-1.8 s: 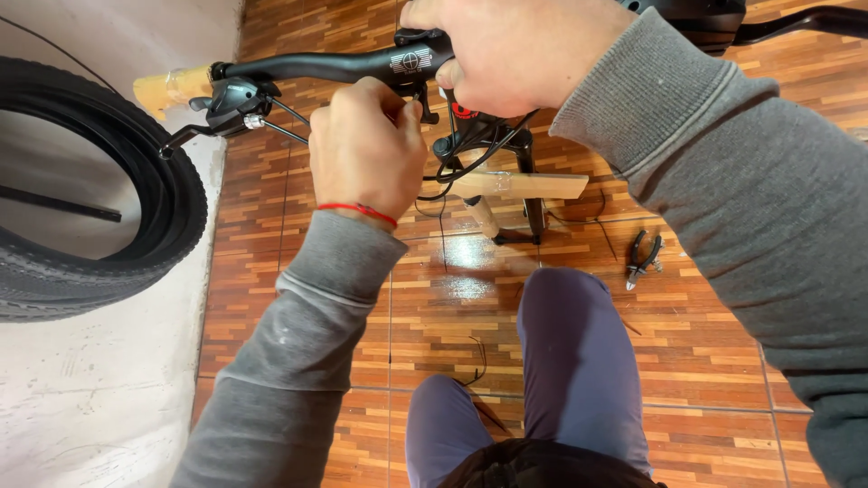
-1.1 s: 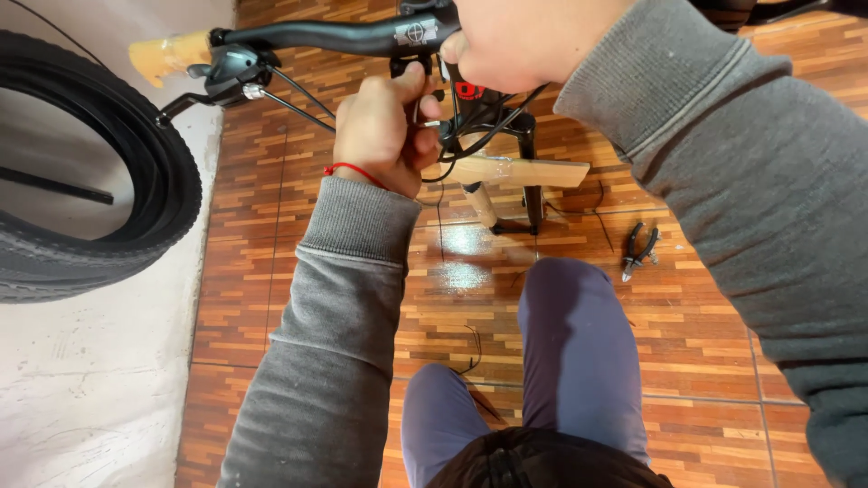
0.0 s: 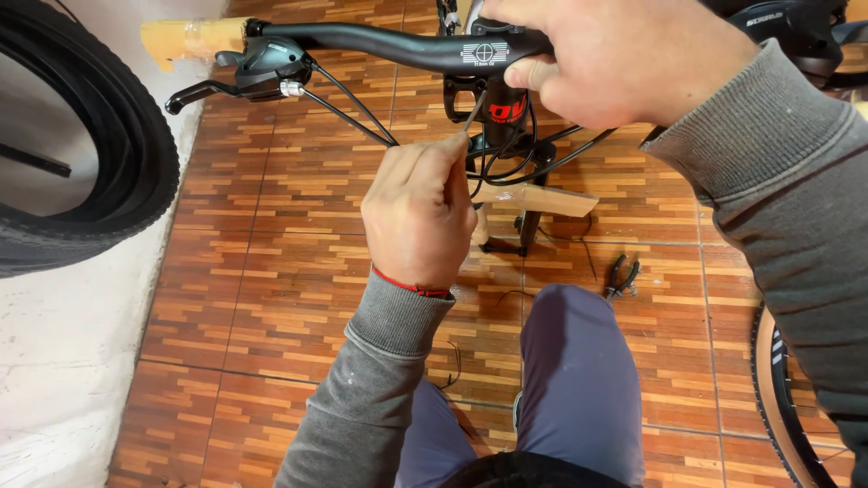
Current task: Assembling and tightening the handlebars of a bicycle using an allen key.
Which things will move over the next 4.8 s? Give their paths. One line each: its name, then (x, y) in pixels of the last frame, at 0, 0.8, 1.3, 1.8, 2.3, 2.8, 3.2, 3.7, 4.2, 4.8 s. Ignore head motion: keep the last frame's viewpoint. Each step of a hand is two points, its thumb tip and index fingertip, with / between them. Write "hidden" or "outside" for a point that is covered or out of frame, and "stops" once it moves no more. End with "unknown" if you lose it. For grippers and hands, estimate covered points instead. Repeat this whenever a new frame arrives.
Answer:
black bicycle handlebar: (499, 53) (501, 52) (504, 50) (493, 80) (523, 60) (533, 51) (536, 54) (531, 64) (521, 67) (515, 63)
silver allen key: (473, 114) (468, 116) (487, 118) (459, 122) (492, 120) (512, 120) (514, 139) (510, 117) (506, 143) (498, 121)
left hand: (456, 157)/(461, 137) (451, 156)/(457, 139) (485, 190)/(496, 146) (461, 161)/(455, 152) (494, 141)/(496, 144) (521, 132)/(502, 147) (498, 126)/(509, 154) (508, 139)/(500, 146) (496, 135)/(515, 156) (504, 106)/(497, 119)
right hand: (507, 80)/(490, 31) (515, 79)/(519, 38) (518, 84)/(500, 9) (518, 112)/(498, 36) (549, 85)/(523, 11) (549, 76)/(534, 17) (549, 81)/(537, 13) (547, 88)/(532, 24) (540, 89)/(525, 24) (536, 85)/(520, 21)

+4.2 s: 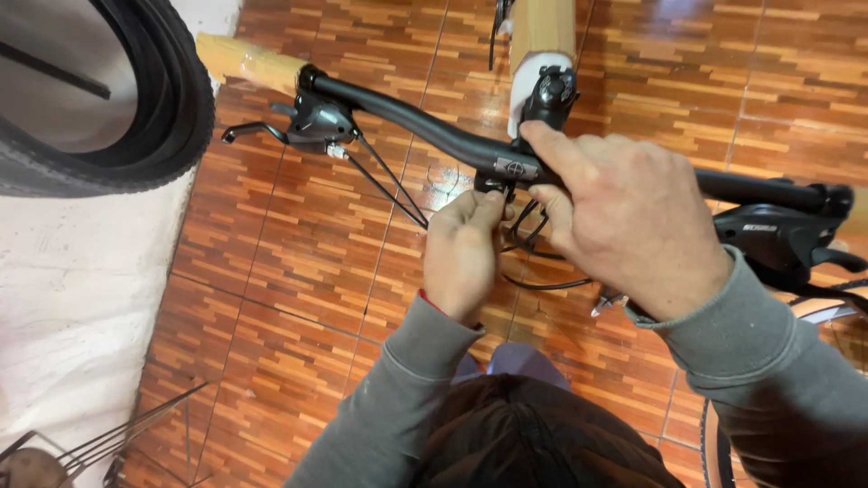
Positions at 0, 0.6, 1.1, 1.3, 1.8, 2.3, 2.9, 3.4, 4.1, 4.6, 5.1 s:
black bicycle handlebar: (523, 165) (519, 161) (521, 158) (525, 154) (520, 159) (516, 159) (517, 159) (522, 151) stops
left hand: (496, 192)/(511, 213) (504, 190)/(497, 195) (516, 180)/(500, 191) (512, 199)/(488, 183) (480, 260)/(477, 228) (490, 240)/(484, 243) (490, 255)/(486, 243) (511, 240)/(482, 234) (503, 240)/(470, 248) (500, 224)/(488, 246) (482, 214)/(500, 246)

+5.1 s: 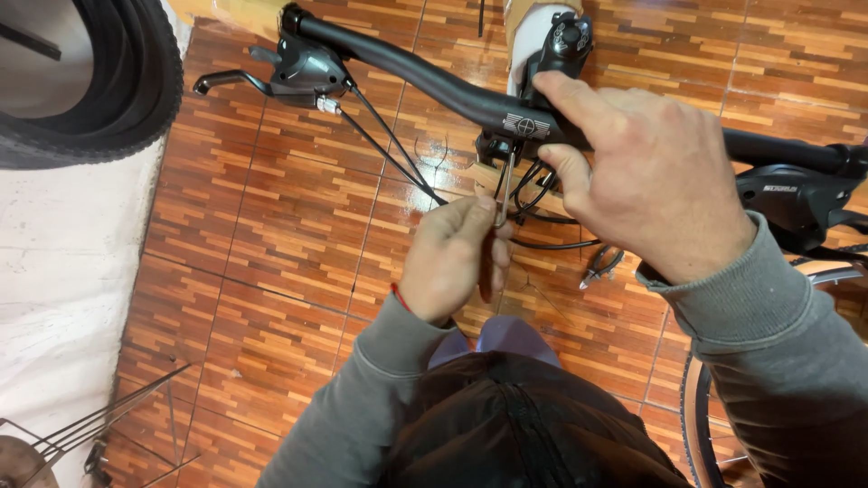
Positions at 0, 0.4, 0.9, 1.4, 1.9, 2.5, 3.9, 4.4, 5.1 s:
black bicycle handlebar: (533, 123) (534, 128) (532, 128) (538, 133) (571, 93) (560, 101) (555, 89) (539, 94) (523, 69)
black stem faceplate: (496, 148) (496, 148) (498, 154) (504, 153) (514, 152) (531, 135) (545, 133) (518, 130) (490, 116)
left hand: (488, 196)/(505, 230) (499, 210)/(499, 210) (531, 159)/(487, 145) (535, 152)/(489, 128) (539, 154)/(503, 156) (501, 135)/(543, 139) (513, 115)/(561, 127) (504, 127)/(548, 115) (507, 94)/(496, 104)
right hand: (545, 156)/(544, 83) (546, 157)/(546, 83) (546, 159)/(541, 84) (561, 166)/(565, 82) (596, 127)/(606, 72) (574, 131)/(581, 71) (582, 127)/(581, 75) (561, 128)/(548, 66) (558, 106)/(534, 49)

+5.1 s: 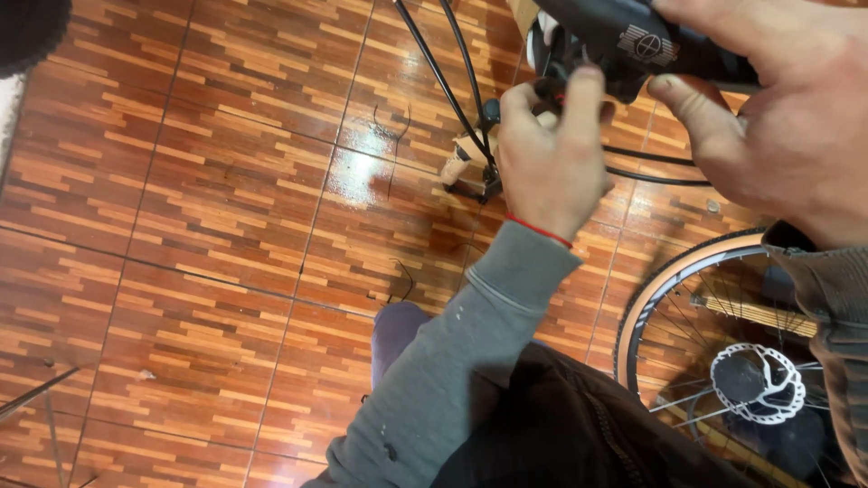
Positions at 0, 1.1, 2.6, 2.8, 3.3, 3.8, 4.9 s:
black bicycle handlebar: (651, 43) (667, 51) (543, 73) (542, 73) (533, 263) (491, 312) (496, 264)
black stem faceplate: (553, 92) (564, 110) (575, 105) (572, 106) (680, 106) (625, 144) (635, 156)
left hand: (594, 69)/(549, 80) (588, 99)/(536, 81) (570, 118)/(550, 103) (560, 115)/(550, 100) (588, 209)/(589, 182) (622, 155)/(607, 126) (615, 163)/(607, 141)
right hand: (672, 90)/(685, 22) (692, 89)/(700, 35) (662, 106)/(684, 61) (657, 105)/(679, 67) (624, 269)/(626, 209) (518, 307)/(511, 291) (547, 279)/(546, 270)

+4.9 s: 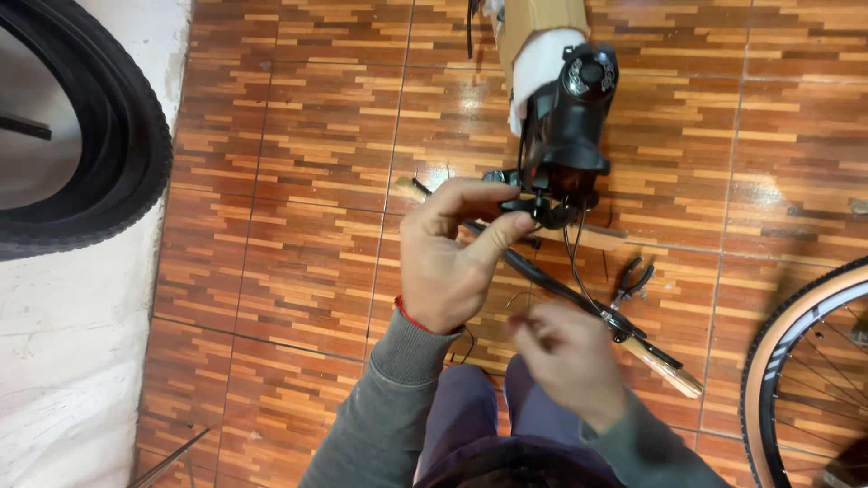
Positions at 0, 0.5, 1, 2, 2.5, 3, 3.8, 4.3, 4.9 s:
black stem faceplate: (537, 210) (517, 211) (508, 211) (550, 238) stops
left hand: (523, 219)/(513, 194) (509, 225)/(506, 204) (533, 239)/(505, 222) (539, 236)/(524, 250) (505, 233)/(530, 262) (516, 235)/(520, 261) (515, 234)/(535, 266) (529, 231)/(536, 261) (517, 230)/(547, 271)
right hand: (529, 323)/(528, 313) (527, 231)/(550, 222) (558, 245)/(588, 198) (556, 258)/(555, 233) (553, 251)/(552, 230) (549, 253)/(548, 229) (547, 254)/(545, 229) (549, 251)/(548, 226) (549, 251)/(545, 233)

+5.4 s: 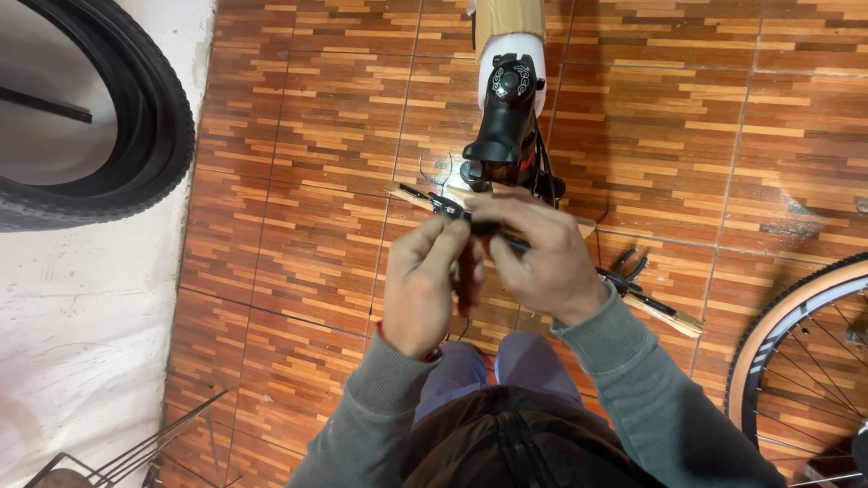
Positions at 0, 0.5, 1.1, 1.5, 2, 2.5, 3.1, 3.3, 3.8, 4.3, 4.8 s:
black bicycle handlebar: (532, 252) (532, 252) (522, 295) (446, 411) (430, 366) (468, 244) (455, 240) (451, 230) (453, 244) (439, 234) (436, 237)
black stem faceplate: (458, 213) (499, 311) (532, 273) (491, 373) (558, 329) (606, 175) (494, 283) (513, 245) (498, 274) (436, 231) (445, 234)
left hand: (456, 222)/(470, 256) (454, 350)/(463, 374) (395, 388)/(394, 393) (403, 412)/(389, 402) (397, 303)/(382, 298) (388, 183)/(369, 178) (388, 160)/(369, 162) (380, 151)/(362, 151) (379, 154)/(364, 149) (368, 151)/(358, 146) (368, 150)/(356, 144)
right hand: (498, 230)/(483, 205) (503, 326)/(504, 312) (521, 280)/(541, 271) (483, 375)/(494, 379) (522, 368)/(555, 343) (585, 210)/(631, 192) (499, 308)/(486, 254) (517, 281)/(527, 235) (519, 294)/(517, 256) (448, 255)/(452, 218) (456, 246)/(412, 162)

